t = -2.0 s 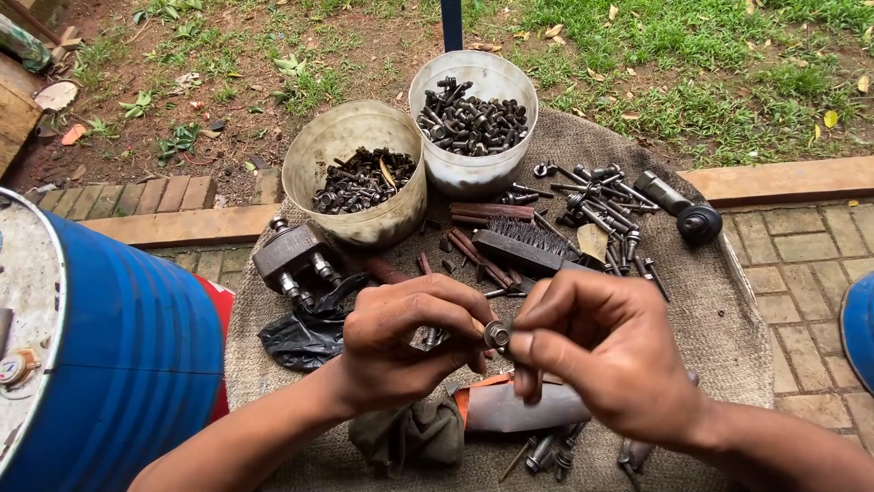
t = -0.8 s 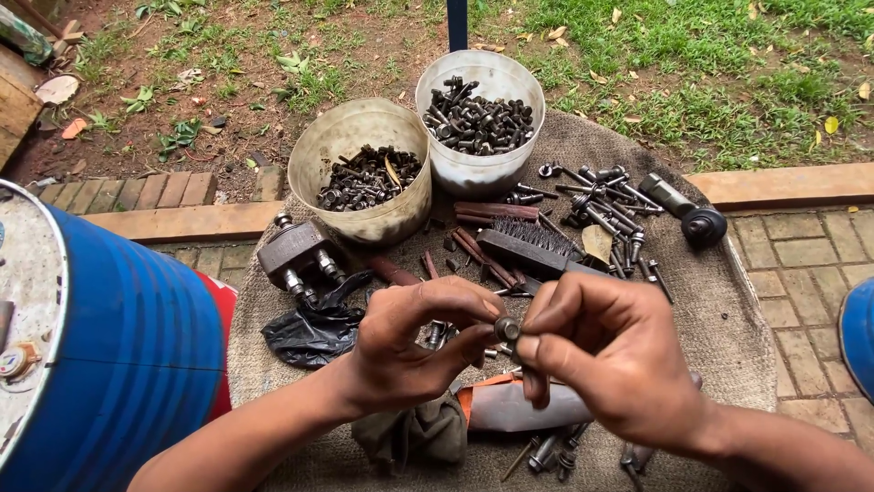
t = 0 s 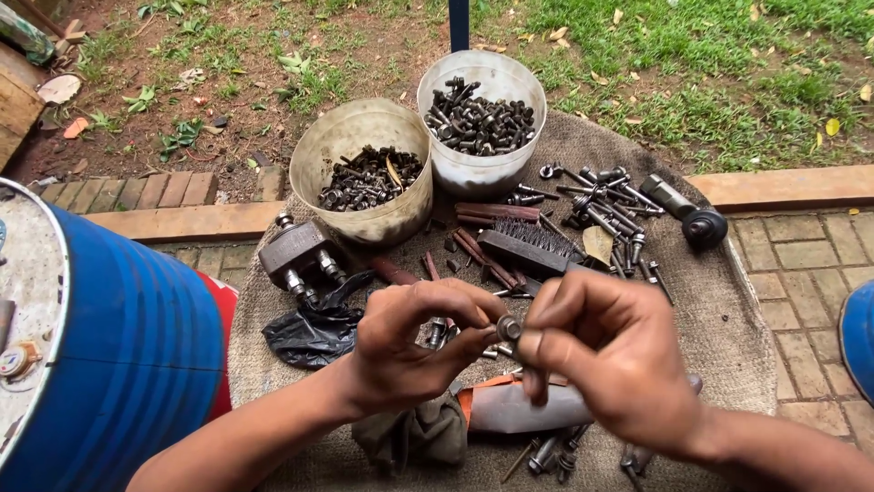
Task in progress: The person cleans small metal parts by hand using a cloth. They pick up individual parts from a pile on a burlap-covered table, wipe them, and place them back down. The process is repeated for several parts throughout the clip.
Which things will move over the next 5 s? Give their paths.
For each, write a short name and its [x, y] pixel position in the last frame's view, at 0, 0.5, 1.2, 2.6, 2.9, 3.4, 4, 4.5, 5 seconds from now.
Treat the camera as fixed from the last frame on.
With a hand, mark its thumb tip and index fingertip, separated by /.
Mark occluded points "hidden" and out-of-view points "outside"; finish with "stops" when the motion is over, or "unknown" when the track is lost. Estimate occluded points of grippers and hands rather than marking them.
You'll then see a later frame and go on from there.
flanged metal bolt: [509, 328] [509, 332] [509, 326] [509, 316] [505, 292] [506, 303] [506, 305] [505, 304] [507, 293]
small dark sandpaper piece: [518, 350] hidden hidden [521, 333] [516, 314] hidden hidden hidden [511, 314]
left hand: [499, 337]/[477, 322] [496, 337]/[460, 326] [497, 335]/[465, 335] [496, 322]/[503, 297] [500, 303]/[505, 288] [505, 317]/[501, 299] [507, 314]/[496, 305] [506, 312]/[494, 301] [503, 295]/[495, 289]
right hand: [513, 341]/[547, 353] [518, 336]/[549, 350] [511, 346]/[545, 354] [520, 328]/[549, 335] [513, 308]/[529, 308] [515, 305]/[532, 311] [511, 319]/[535, 327] [511, 316]/[532, 327] [511, 306]/[534, 319]

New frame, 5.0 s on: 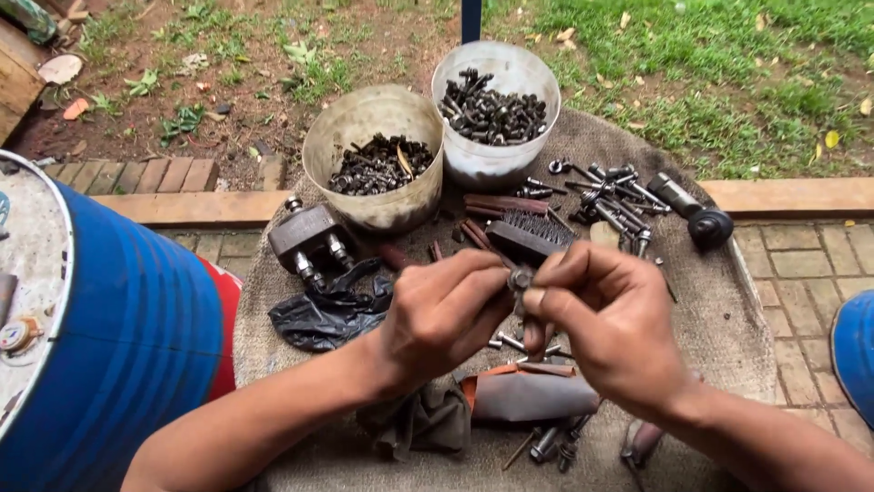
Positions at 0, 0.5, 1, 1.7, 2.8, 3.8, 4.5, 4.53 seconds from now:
left hand: [516, 281]/[507, 275] [511, 295]/[521, 273] [516, 303]/[512, 292] [510, 294]/[516, 281] stops
right hand: [522, 292]/[545, 305] [540, 285]/[564, 294] [535, 288]/[560, 301] [533, 290]/[558, 301] [532, 294]/[554, 304] [534, 299]/[556, 308] [528, 302]/[550, 314] [529, 304]/[552, 315]

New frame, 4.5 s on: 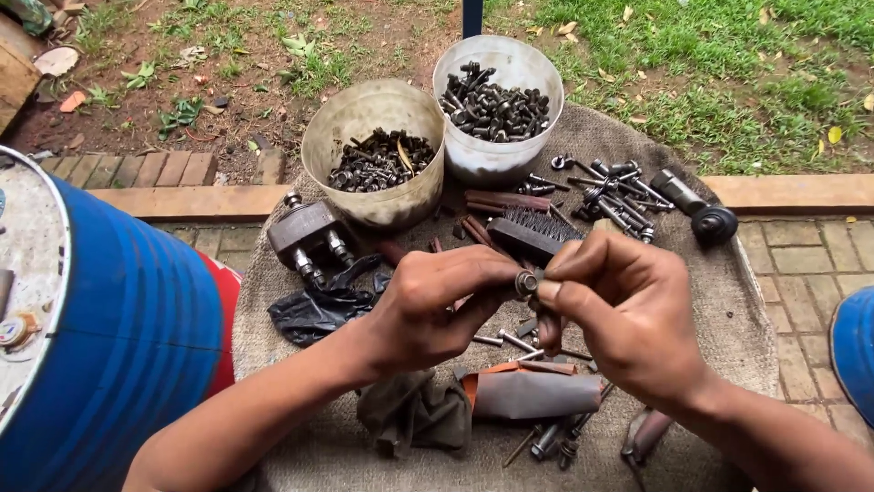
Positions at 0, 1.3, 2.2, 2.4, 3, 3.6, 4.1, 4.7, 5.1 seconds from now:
flanged metal bolt: [526, 283] [523, 294] [528, 284] [528, 286] [523, 293] [523, 291] [493, 237] [477, 160] [465, 236]
olive-brown cloth rag: [415, 413] [415, 413] [415, 413] [415, 413] [415, 413] [415, 413] [415, 413] [415, 413] [468, 342]
small dark sandpaper piece: hidden hidden [534, 308] [540, 290] [534, 312] [535, 305] [510, 325] hidden hidden
left hand: [510, 300]/[519, 285] [516, 306]/[519, 293] [514, 294]/[520, 280] [515, 297]/[525, 281] [511, 304]/[520, 301] [509, 299]/[521, 310] [483, 239]/[490, 244] [473, 167]/[472, 158] [461, 241]/[465, 235]
right hand: [530, 308]/[554, 319] [535, 303]/[560, 314] [535, 296]/[571, 310] [542, 279]/[565, 291] [535, 300]/[564, 309] [532, 290]/[563, 302] [508, 336]/[539, 336] [443, 306]/[436, 287] [506, 339]/[502, 318]

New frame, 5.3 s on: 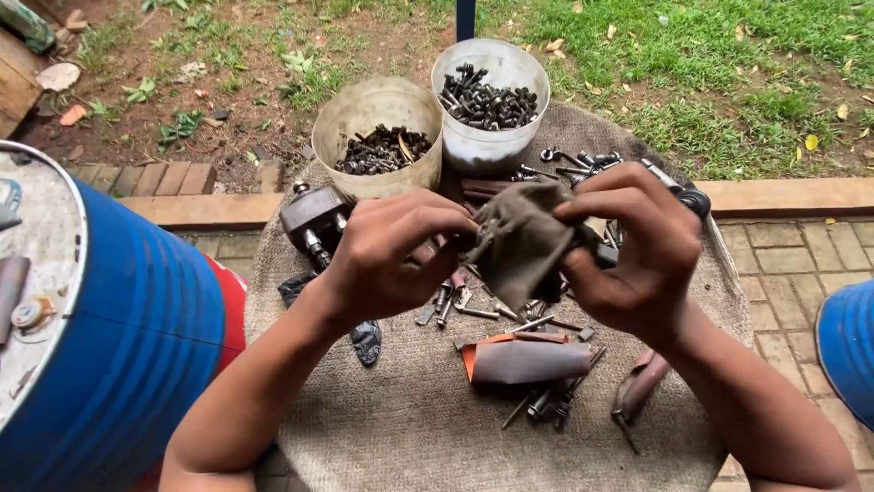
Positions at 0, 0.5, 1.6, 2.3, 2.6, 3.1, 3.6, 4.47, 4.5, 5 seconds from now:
flanged metal bolt: hidden hidden hidden [512, 275] [499, 288] [503, 297] [519, 275] [519, 294] [522, 294] [511, 260]
olive-brown cloth rag: [526, 243] [514, 262] [532, 323] [523, 305] [514, 313] [513, 326] [519, 331] [520, 333] [521, 333] [520, 298]
left hand: [473, 239]/[471, 231] [495, 271]/[508, 259] [512, 320]/[508, 317] [500, 281]/[506, 263] [498, 283]/[508, 271] [506, 293]/[506, 285] [510, 287]/[519, 265] [501, 278]/[516, 275] [501, 279]/[518, 276] [497, 264]/[509, 257]
right hand: [571, 231]/[568, 208] [537, 272]/[523, 252] [523, 264]/[536, 294] [536, 311]/[541, 280] [519, 292]/[527, 277] [520, 296]/[528, 289] [537, 279]/[541, 274] [528, 289]/[538, 286] [530, 291]/[537, 285] [537, 260]/[539, 246]

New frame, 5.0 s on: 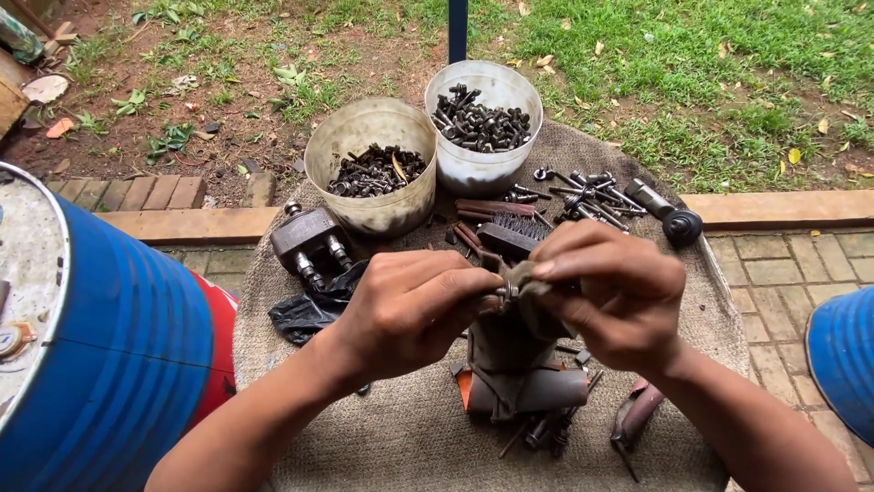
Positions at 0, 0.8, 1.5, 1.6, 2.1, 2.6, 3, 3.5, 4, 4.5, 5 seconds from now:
flanged metal bolt: [505, 291] [503, 294] [510, 331] [511, 331] [509, 331] [511, 320] [504, 274] [499, 266] [501, 307] [516, 328] [522, 333]
olive-brown cloth rag: [513, 335] [503, 352] [512, 367] [513, 366] [508, 365] [505, 364] [506, 353] [508, 354] [511, 351] [510, 360] [525, 355]
left hand: [491, 295]/[503, 287] [492, 291]/[511, 286] [494, 315]/[518, 323] [495, 328]/[508, 324] [494, 324]/[512, 329] [497, 317]/[513, 321] [490, 283]/[494, 272] [492, 279]/[491, 262] [498, 321]/[501, 295] [502, 328]/[512, 318] [500, 336]/[524, 320]
right hand: [531, 290]/[533, 277] [514, 299]/[519, 302] [547, 315]/[537, 305] [546, 327]/[528, 302] [532, 339]/[522, 315] [513, 343]/[525, 306] [504, 290]/[506, 269] [508, 288]/[510, 284] [537, 334]/[533, 322] [533, 333]/[536, 324] [542, 296]/[559, 310]

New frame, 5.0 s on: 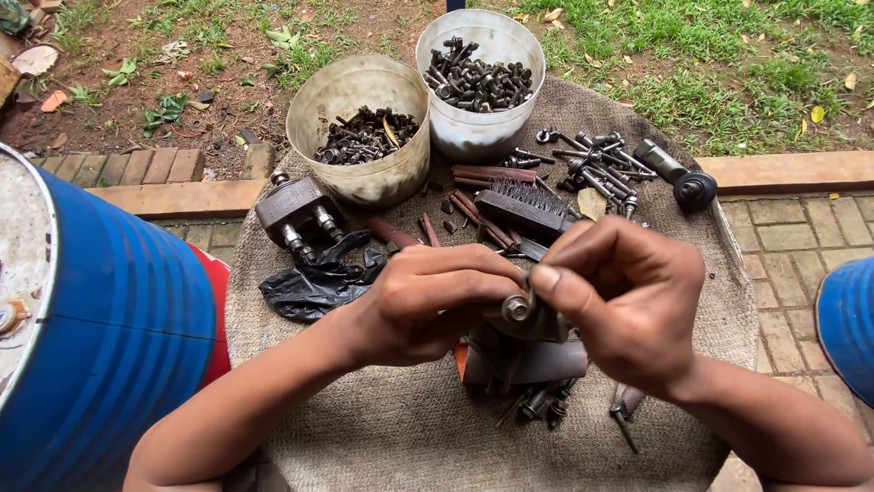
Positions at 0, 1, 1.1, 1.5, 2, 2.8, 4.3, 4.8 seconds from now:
flanged metal bolt: [516, 309] [394, 176] [398, 180] [476, 262] [502, 323] [467, 218] [504, 274] [510, 276]
olive-brown cloth rag: [519, 332] [496, 280] [453, 355] [388, 365] stops
small dark sandpaper piece: hidden hidden hidden [511, 295] [513, 289] [514, 285] [521, 269] [524, 269]
left hand: [492, 313]/[519, 295] [403, 182]/[378, 171] [403, 184]/[383, 171] [474, 267]/[473, 250] [489, 325]/[494, 309] [459, 230]/[458, 214] [493, 272]/[504, 258] [499, 274]/[506, 264]
right hand: [539, 269]/[558, 284] [637, 298]/[660, 299] [600, 402]/[604, 396] [483, 244]/[490, 232] [485, 236]/[487, 235] [521, 282]/[525, 276] [526, 285]/[543, 277] [526, 283]/[544, 283]

